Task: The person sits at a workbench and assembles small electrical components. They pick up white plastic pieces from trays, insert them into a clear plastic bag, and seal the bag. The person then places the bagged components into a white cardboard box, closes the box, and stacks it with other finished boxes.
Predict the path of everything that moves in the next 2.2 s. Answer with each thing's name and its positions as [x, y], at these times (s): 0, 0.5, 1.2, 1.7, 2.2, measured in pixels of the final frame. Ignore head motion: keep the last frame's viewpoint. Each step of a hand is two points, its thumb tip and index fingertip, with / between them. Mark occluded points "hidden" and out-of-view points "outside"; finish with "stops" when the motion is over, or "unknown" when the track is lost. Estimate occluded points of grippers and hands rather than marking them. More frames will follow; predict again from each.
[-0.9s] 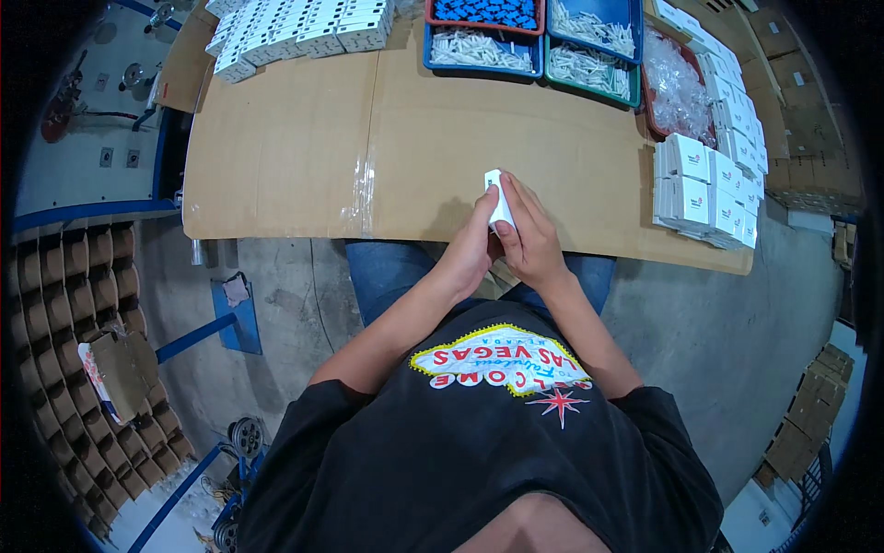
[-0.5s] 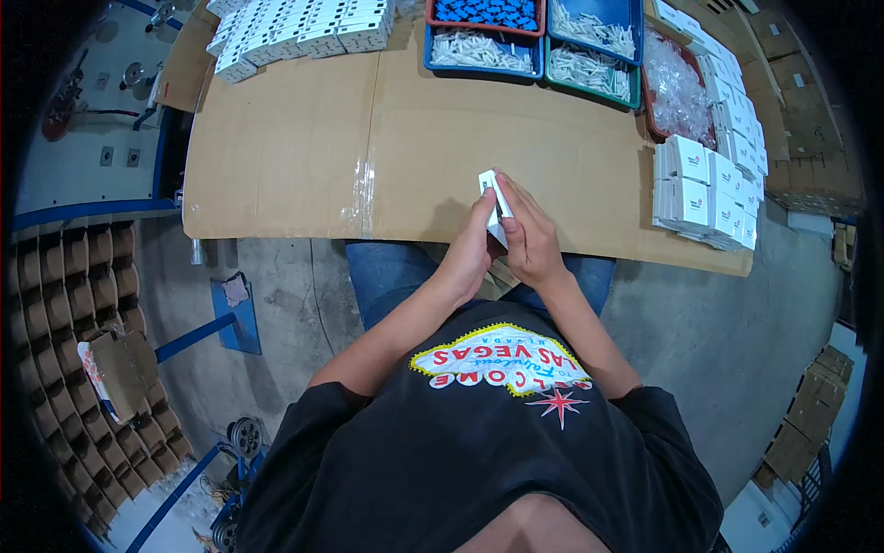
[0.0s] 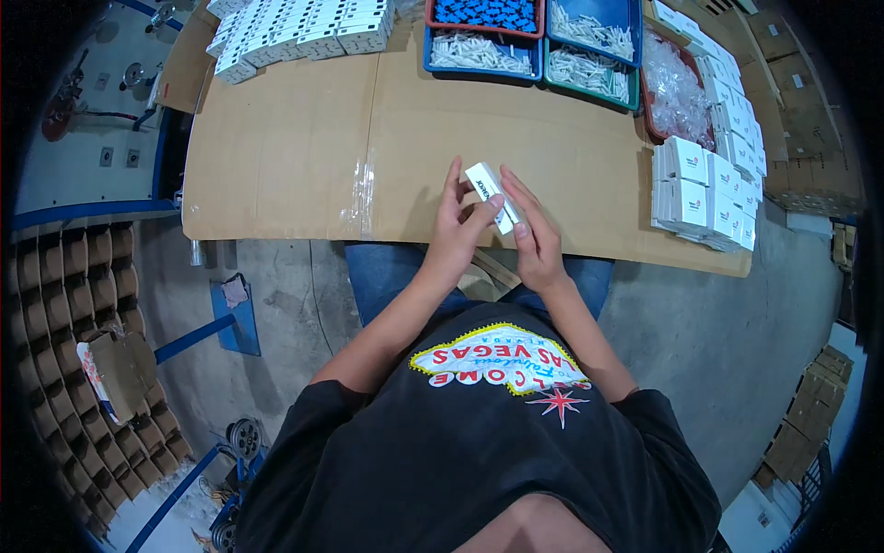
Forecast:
small white cardboard box: [493, 198] [491, 191] [510, 213] [514, 218] [515, 220]
left hand: [495, 197]/[467, 163] [512, 229]/[474, 157] [502, 247]/[509, 175] [509, 257]/[513, 173] [514, 256]/[515, 173]
right hand: [519, 221]/[507, 180] [529, 206]/[510, 181] [521, 194]/[514, 179] stops

